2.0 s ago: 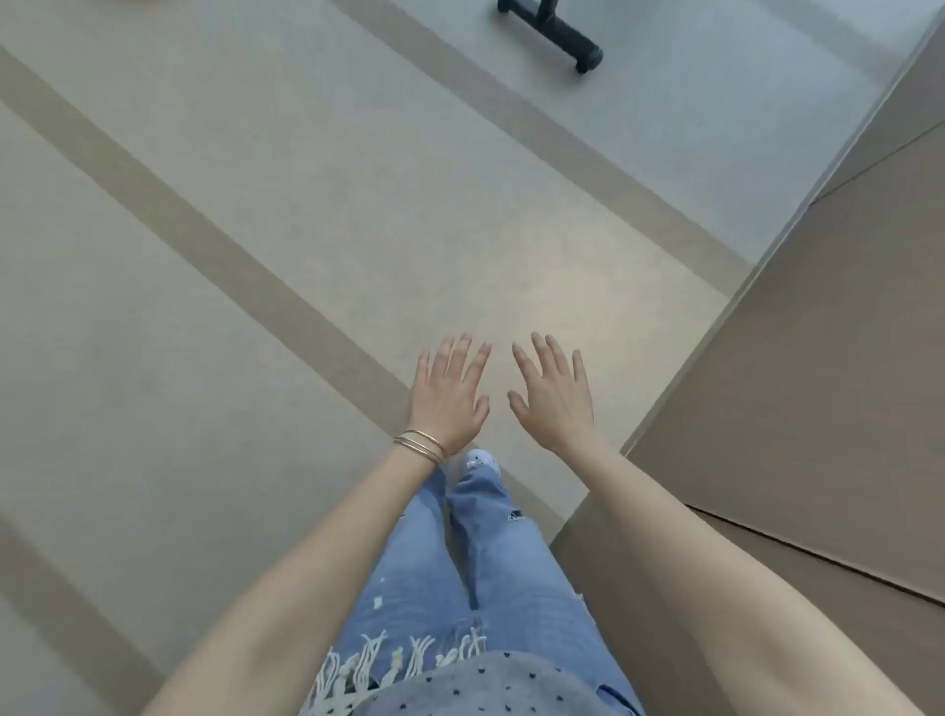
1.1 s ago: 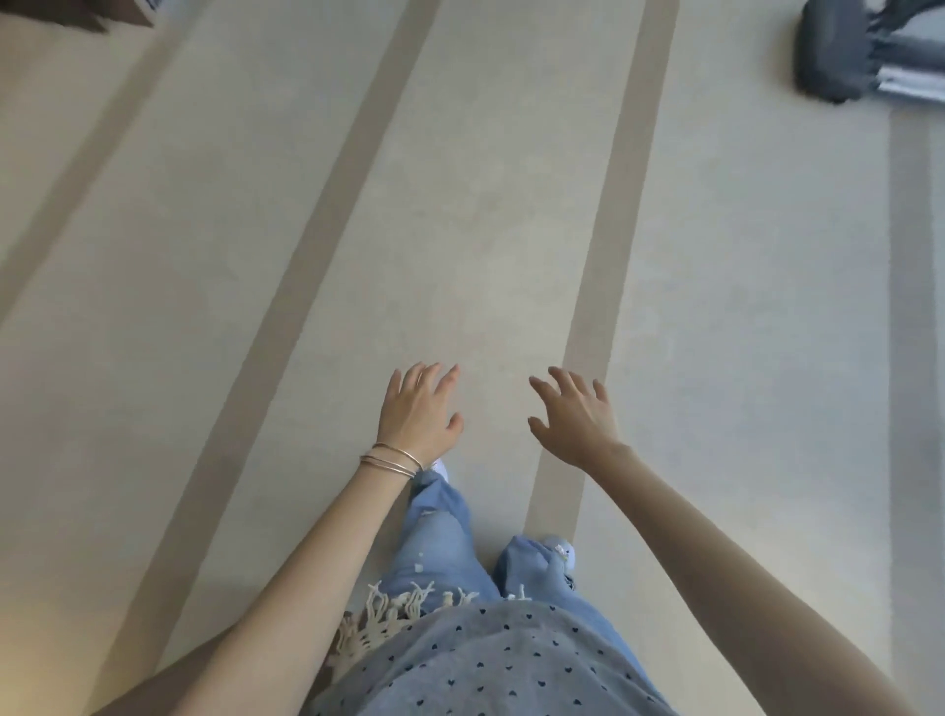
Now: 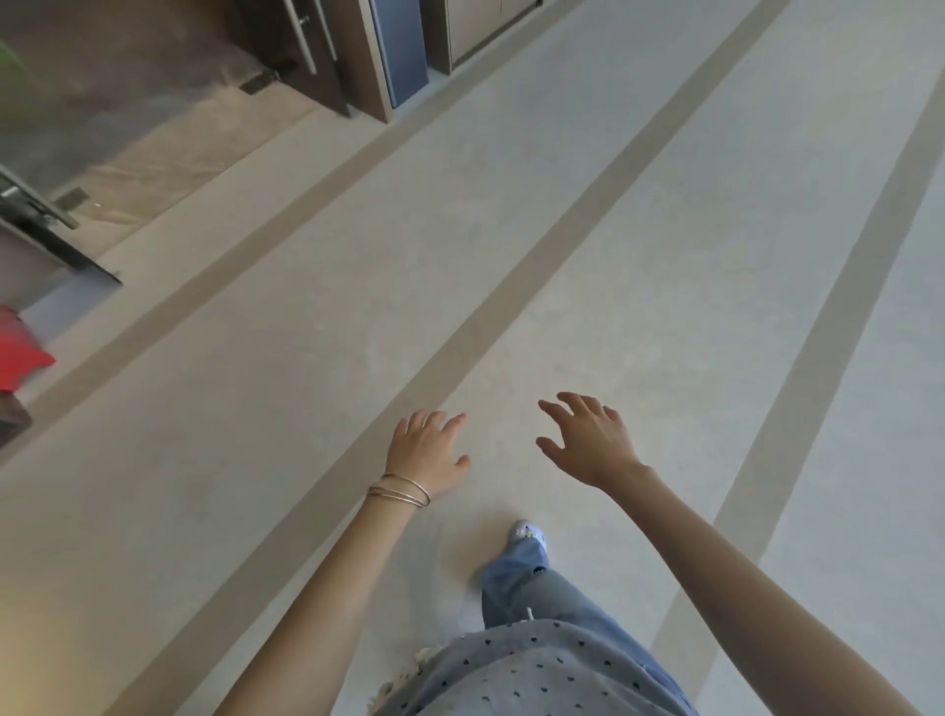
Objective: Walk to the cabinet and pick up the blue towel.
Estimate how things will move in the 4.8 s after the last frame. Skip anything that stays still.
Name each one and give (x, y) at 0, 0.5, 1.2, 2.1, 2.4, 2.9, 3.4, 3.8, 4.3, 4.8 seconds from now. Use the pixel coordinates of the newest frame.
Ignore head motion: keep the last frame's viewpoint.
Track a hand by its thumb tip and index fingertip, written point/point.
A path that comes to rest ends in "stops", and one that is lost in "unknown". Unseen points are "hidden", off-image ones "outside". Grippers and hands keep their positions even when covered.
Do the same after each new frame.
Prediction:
left hand: (463, 452)/(462, 409) (451, 282)/(448, 253) (429, 142)/(432, 124) (508, 11)/(511, 2) outside outside outside outside outside outside
right hand: (538, 437)/(542, 397) (521, 281)/(524, 257) (480, 143)/(484, 130) (544, 18)/(544, 12) outside outside outside outside outside outside

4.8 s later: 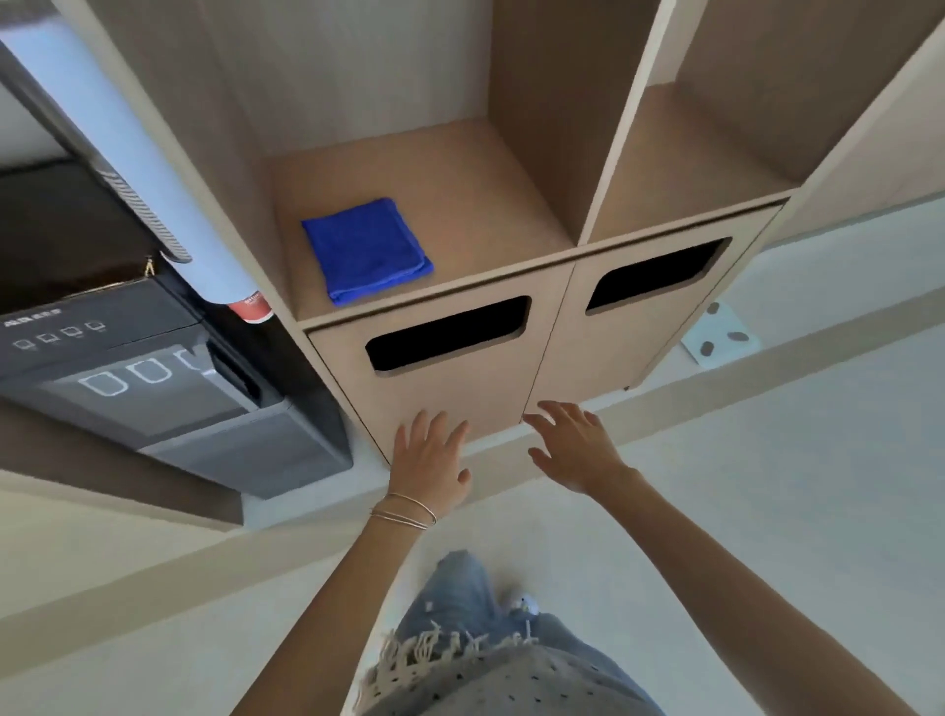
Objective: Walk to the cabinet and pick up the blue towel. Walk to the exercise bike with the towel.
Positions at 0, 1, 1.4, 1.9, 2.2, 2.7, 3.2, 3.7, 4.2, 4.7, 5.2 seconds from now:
blue towel: (365, 250) (362, 243) (404, 256) (405, 260) (402, 265) (402, 260) (403, 260) (389, 290) (320, 483) outside outside
left hand: (468, 462)/(466, 414) (366, 317)/(350, 280) (382, 313)/(367, 279) (375, 333)/(352, 300) (375, 347)/(349, 316) (391, 343)/(370, 310) (416, 328)/(402, 290) (393, 324)/(357, 302) (314, 541)/(292, 523) outside outside
right hand: (529, 445)/(525, 409) (366, 271)/(358, 252) (402, 272)/(394, 247) (396, 296)/(384, 267) (399, 301)/(383, 271) (431, 291)/(404, 280) (451, 280)/(421, 274) (395, 289)/(370, 284) (337, 486)/(293, 496) outside outside

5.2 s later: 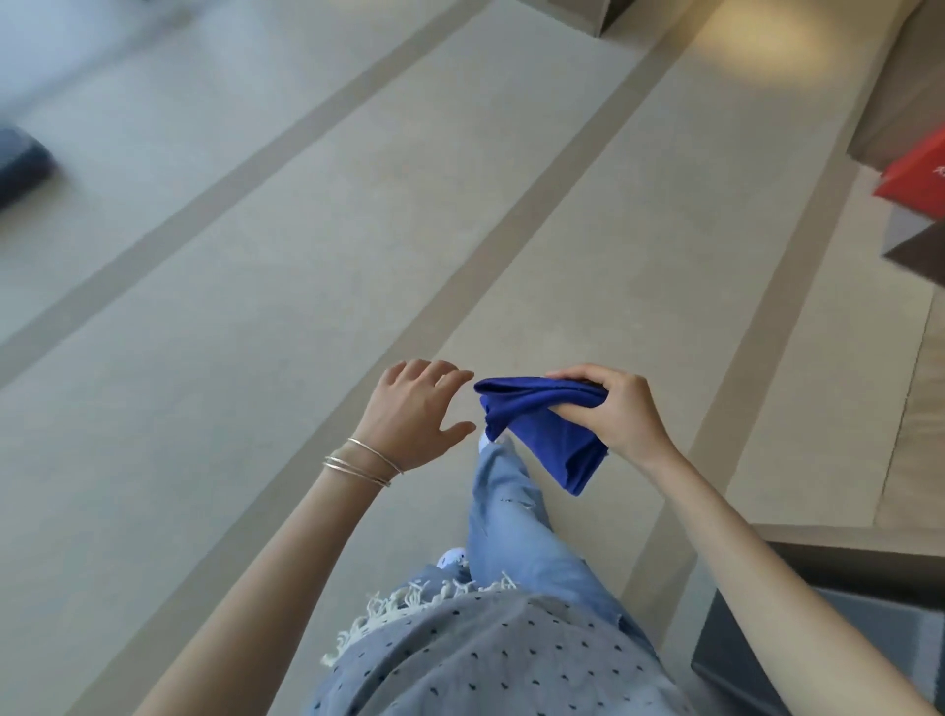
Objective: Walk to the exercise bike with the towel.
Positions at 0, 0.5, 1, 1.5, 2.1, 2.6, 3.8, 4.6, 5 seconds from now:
blue towel: (546, 421) (541, 217) (468, 120) (392, 12) outside outside outside outside outside
left hand: (472, 422)/(468, 371) (484, 238)/(475, 205) (416, 138)/(408, 113) (332, 40)/(323, 21) outside outside outside outside outside
right hand: (556, 407)/(545, 381) (531, 215)/(532, 191) (456, 111)/(453, 98) (387, 8)/outside outside outside outside outside outside

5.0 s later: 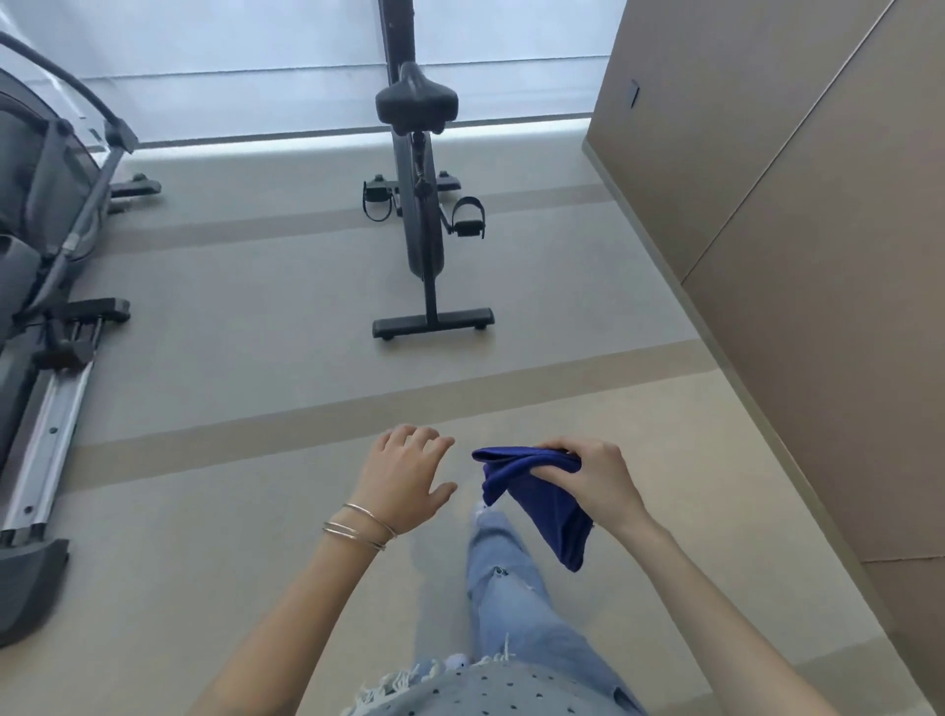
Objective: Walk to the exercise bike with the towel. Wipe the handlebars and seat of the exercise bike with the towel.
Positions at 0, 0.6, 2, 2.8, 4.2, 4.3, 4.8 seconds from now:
blue towel: (539, 490) (475, 250) (302, 35) outside outside stops
left hand: (457, 477)/(452, 431) (412, 267)/(403, 243) (263, 48)/(264, 34) outside outside outside outside
right hand: (533, 467)/(530, 458) (470, 238)/(466, 228) (297, 22)/(299, 17) outside outside outside outside

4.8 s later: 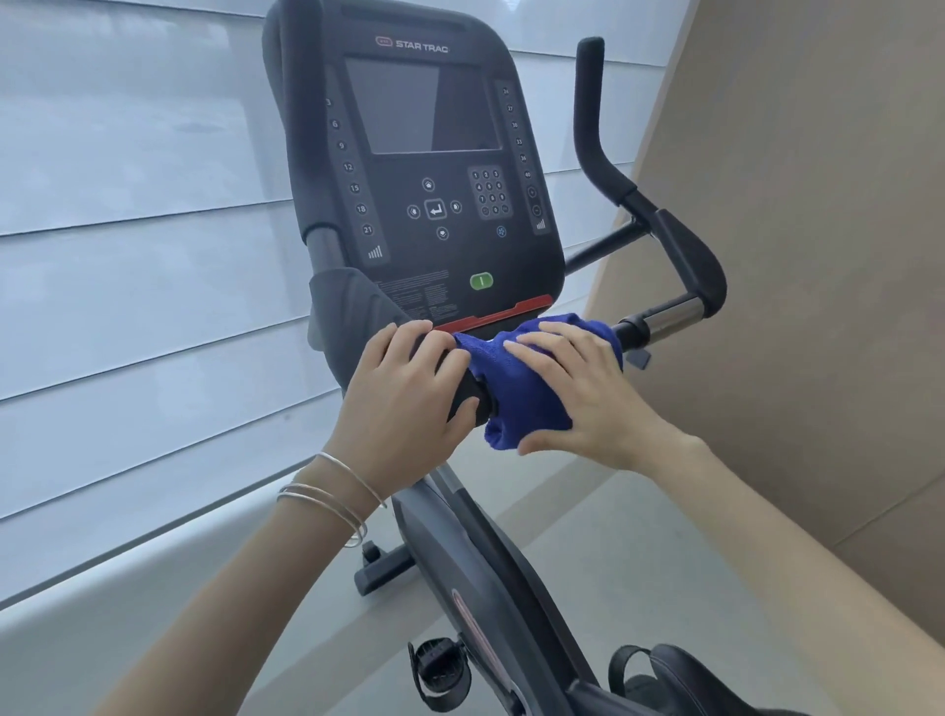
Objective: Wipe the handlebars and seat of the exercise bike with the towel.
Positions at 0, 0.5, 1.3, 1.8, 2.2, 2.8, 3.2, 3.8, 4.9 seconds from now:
blue towel: (534, 378) (530, 375) (578, 356) (551, 370) (684, 296) (688, 314) (652, 323) (677, 323) (646, 379)
left hand: (463, 392)/(449, 373) (465, 393)/(450, 371) (472, 394)/(456, 373) (470, 396)/(452, 375) (506, 407)/(488, 369) (580, 364)/(568, 338) (578, 380)/(564, 354) (592, 375)/(572, 334) (600, 373)/(587, 343)
right hand: (512, 433)/(507, 347) (494, 417)/(505, 352) (565, 332)/(565, 332) (541, 348)/(548, 339) (743, 260)/(714, 277) (690, 279)/(689, 286) (662, 297)/(657, 294) (669, 302)/(670, 277) (653, 375)/(666, 352)

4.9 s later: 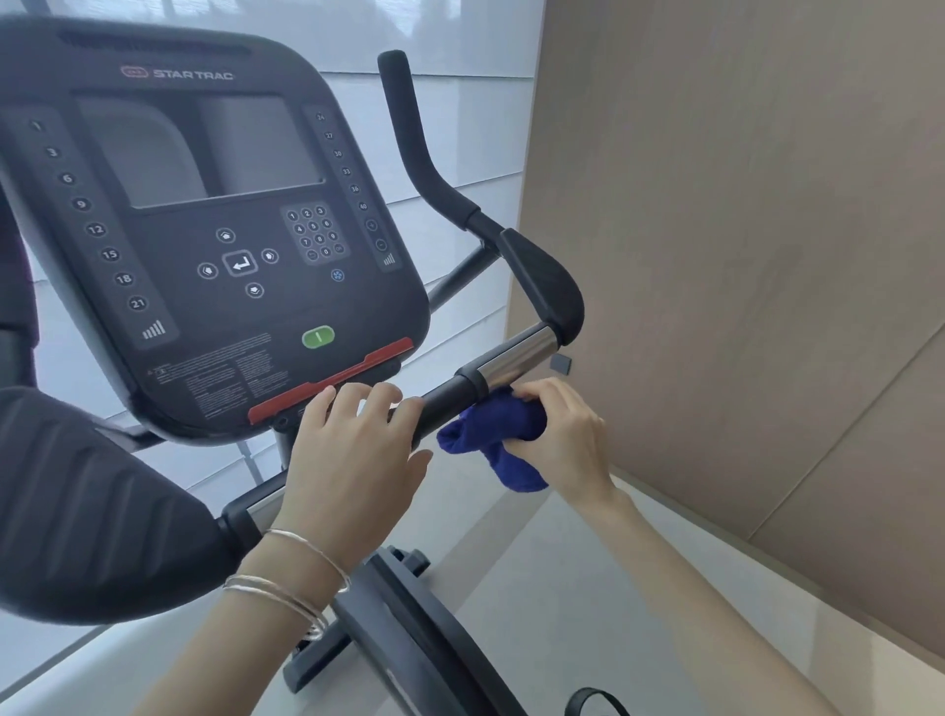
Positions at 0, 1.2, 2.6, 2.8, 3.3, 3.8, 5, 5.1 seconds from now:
blue towel: (498, 434) (501, 425) (598, 659) outside outside (494, 459) (536, 338) (533, 343)
left hand: (421, 451)/(406, 411) (306, 541)/(290, 481) (313, 662)/(335, 570) outside/(447, 654) outside/(539, 669) (387, 511)/(398, 446) (363, 483)/(364, 418) (362, 480)/(365, 418)
right hand: (504, 429)/(516, 397) (506, 425)/(517, 398) (618, 666)/(641, 642) outside outside/(688, 707) (510, 467)/(516, 434) (543, 315)/(510, 295) (546, 323)/(510, 304)

